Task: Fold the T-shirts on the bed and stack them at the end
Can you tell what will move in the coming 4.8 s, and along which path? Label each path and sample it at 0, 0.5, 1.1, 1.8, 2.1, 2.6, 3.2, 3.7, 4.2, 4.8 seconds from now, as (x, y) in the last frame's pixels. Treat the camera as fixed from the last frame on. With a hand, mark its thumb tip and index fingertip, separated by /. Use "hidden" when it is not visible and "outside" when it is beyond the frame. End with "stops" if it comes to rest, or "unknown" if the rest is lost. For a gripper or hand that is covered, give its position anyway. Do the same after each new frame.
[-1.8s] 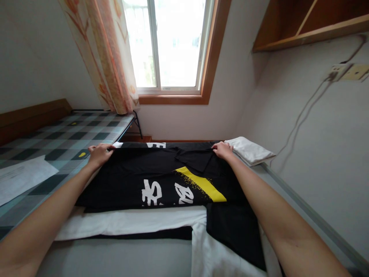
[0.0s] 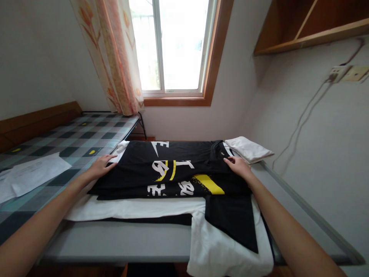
black T-shirt with yellow and white print: (170, 178) (170, 177) (173, 161) stops
left hand: (118, 163)/(117, 159) (118, 163)/(114, 164) (126, 150)/(123, 149) (148, 165)/(150, 161) (133, 168)/(142, 163) (121, 168)/(127, 164) (135, 162)/(131, 155) (134, 161)/(132, 156) (148, 170)/(150, 169) (117, 161)/(116, 161)
right hand: (225, 160)/(228, 159) (228, 158)/(229, 156) (222, 142)/(224, 139) (221, 156)/(219, 154) (223, 153)/(221, 151) (223, 156)/(221, 154) (219, 149)/(220, 147) (225, 154)/(224, 150) (225, 156)/(223, 155) (224, 157)/(222, 156)

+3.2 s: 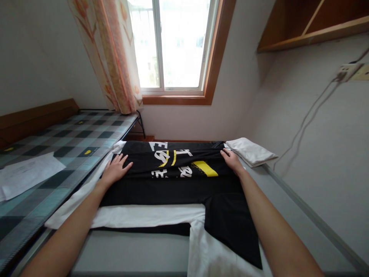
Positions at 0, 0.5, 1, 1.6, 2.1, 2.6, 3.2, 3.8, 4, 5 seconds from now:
left hand: (132, 163)/(127, 156) (131, 163)/(129, 157) (144, 173)/(147, 172) (112, 163)/(111, 163) (109, 163)/(109, 166) (116, 165)/(113, 164) (112, 156)/(110, 157) (113, 159)/(112, 160) (118, 159)/(117, 158) unknown
right hand: (220, 151)/(221, 149) (227, 156)/(225, 152) (226, 158)/(224, 157) (225, 160)/(222, 158) (225, 158)/(222, 155) (224, 159)/(222, 156) stops

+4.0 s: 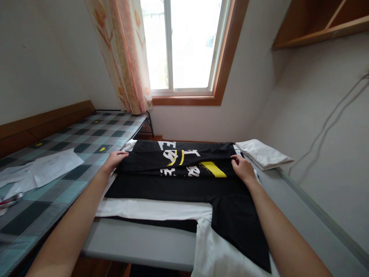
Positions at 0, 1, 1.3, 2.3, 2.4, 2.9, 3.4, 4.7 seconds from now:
right hand: (233, 160)/(230, 158) (230, 159)/(228, 157) (232, 158)/(229, 155) (231, 157)/(229, 152) (231, 156)/(229, 153) (230, 158)/(228, 157) (226, 149)/(224, 149) (232, 152)/(229, 149)

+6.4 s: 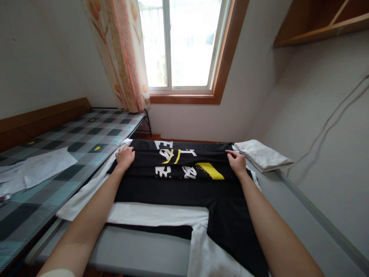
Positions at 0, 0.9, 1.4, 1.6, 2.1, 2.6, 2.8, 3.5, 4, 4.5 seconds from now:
left hand: (134, 152)/(134, 150) (133, 148)/(134, 147) (167, 159)/(169, 152) stops
right hand: (228, 154)/(225, 151) (228, 154)/(225, 151) (207, 161)/(206, 155) (205, 160)/(202, 157) (224, 159)/(220, 158) (228, 161)/(226, 160) (227, 162)/(225, 161) (231, 161)/(228, 159) (230, 162)/(227, 161) (217, 157)/(216, 154)

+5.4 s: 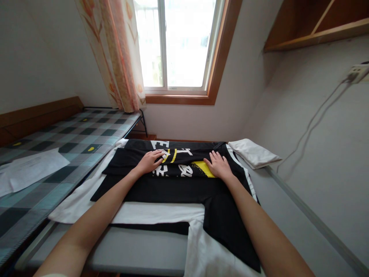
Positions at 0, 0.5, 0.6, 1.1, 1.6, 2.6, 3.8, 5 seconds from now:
left hand: (163, 160)/(166, 154) (163, 160)/(166, 154) (163, 160)/(165, 154) (160, 157)/(156, 149) (160, 157)/(156, 150) unknown
right hand: (204, 159)/(209, 153) (209, 157)/(217, 152) unknown

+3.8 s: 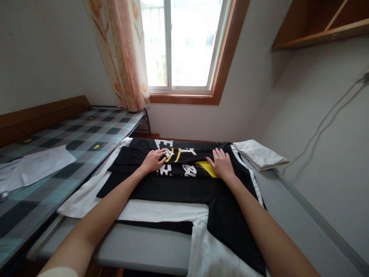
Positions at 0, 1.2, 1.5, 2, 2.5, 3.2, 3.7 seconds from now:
right hand: (207, 158)/(212, 151) (177, 154)/(184, 148) (182, 155)/(188, 149) (185, 154)/(192, 148) (200, 154)/(206, 149) (210, 154)/(215, 147) (202, 159)/(205, 152)

